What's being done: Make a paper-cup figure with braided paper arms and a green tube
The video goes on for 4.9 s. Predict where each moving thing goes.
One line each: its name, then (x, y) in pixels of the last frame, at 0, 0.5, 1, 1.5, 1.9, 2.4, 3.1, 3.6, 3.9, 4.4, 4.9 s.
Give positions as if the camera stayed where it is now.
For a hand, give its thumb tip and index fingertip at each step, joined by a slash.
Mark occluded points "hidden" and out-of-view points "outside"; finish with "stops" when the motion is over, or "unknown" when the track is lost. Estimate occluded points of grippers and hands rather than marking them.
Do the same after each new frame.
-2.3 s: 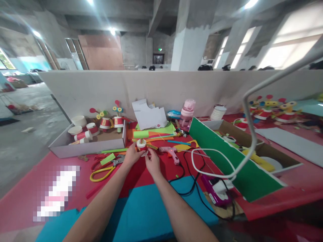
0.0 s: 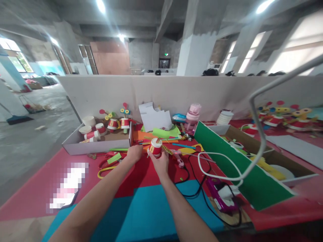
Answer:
red and white paper-cup figure with green tube: (156, 147) (156, 147) (145, 144) stops
orange paper strip: (143, 136) (129, 122) (112, 144) (118, 152) (120, 151) (123, 150) (131, 183) (136, 178) (138, 177) stops
left hand: (144, 153)/(142, 151) (129, 127)/(129, 128) (113, 148)/(113, 148) (116, 151)/(117, 151) (118, 151)/(118, 151) (119, 148)/(121, 148) (143, 187)/(142, 187) (122, 179)/(123, 181) (122, 178)/(121, 181) (127, 182)/(132, 183) (131, 177)/(128, 181)
right hand: (150, 151)/(156, 149) (150, 151)/(156, 149) (142, 150)/(147, 144) (142, 149)/(148, 147) (153, 138)/(153, 133) (148, 137)/(151, 127) (146, 190)/(144, 177) (152, 177)/(152, 179) (155, 175)/(156, 177) (145, 181)/(145, 181) (146, 177)/(148, 178)

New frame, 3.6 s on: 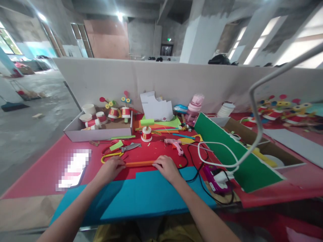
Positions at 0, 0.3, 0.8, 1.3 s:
left hand: (124, 165)/(126, 167) (124, 164)/(124, 166) (130, 167)/(134, 168) (133, 163)/(130, 167)
right hand: (153, 164)/(153, 165) (156, 162)/(157, 163) (147, 166)/(146, 167) (148, 163)/(150, 164)

